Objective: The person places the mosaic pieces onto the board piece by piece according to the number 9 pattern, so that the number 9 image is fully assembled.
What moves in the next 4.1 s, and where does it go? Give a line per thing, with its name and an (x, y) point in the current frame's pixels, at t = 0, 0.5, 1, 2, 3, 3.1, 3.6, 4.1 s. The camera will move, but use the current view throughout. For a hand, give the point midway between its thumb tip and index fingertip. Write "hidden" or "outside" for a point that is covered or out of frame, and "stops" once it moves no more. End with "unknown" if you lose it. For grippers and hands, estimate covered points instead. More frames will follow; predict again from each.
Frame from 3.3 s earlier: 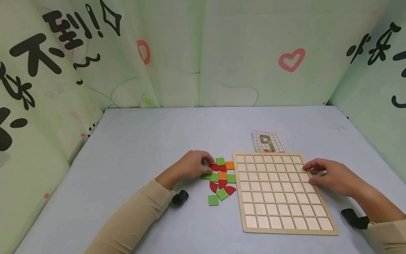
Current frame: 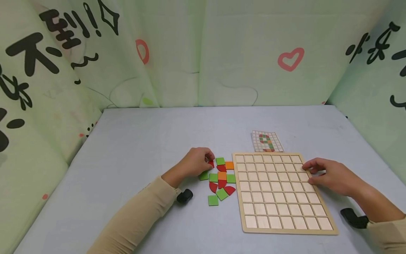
red quarter-circle mosaic piece: (211, 163) (211, 162) (215, 157) (232, 160) (232, 156) (232, 156) (230, 155) (233, 158)
left hand: (221, 163) (221, 163) (225, 157) (239, 156) (241, 154) (241, 153) (242, 155) (243, 157)

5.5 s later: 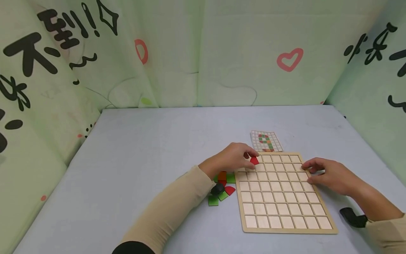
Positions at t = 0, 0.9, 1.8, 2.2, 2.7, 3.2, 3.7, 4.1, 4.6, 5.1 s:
red quarter-circle mosaic piece: (254, 161) (260, 165) stops
left hand: (264, 161) (270, 165) (270, 165) (268, 164) (270, 165) (270, 165) (271, 166) (271, 165) (263, 162) (254, 161)

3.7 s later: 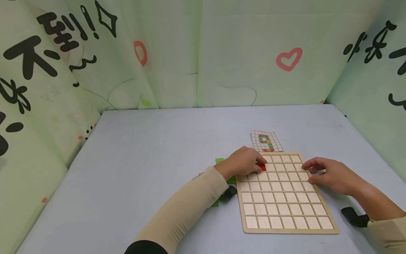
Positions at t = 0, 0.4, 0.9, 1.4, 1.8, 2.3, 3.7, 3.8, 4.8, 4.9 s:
left hand: (271, 166) (271, 165) (263, 162) (253, 162) (244, 163) (231, 165) (215, 173) stops

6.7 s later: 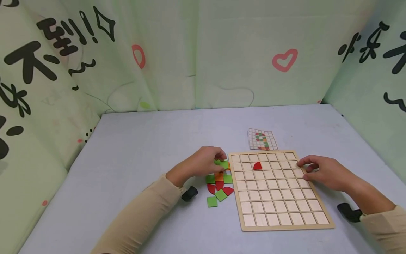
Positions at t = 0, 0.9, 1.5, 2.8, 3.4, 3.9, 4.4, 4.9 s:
green square mosaic piece: (224, 165) (245, 161) (252, 160) (265, 162) stops
left hand: (233, 164) (252, 160) (259, 159) (272, 161) stops

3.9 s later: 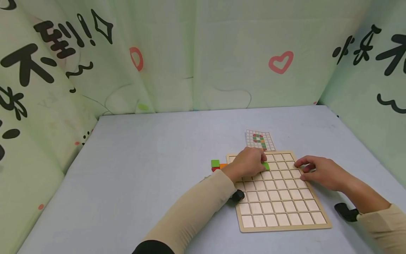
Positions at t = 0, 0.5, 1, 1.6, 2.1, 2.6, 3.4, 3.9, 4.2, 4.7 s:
left hand: (272, 164) (272, 162) (271, 162) (272, 164) (272, 163) (269, 161) (248, 157) (234, 159) (229, 164) (227, 168)

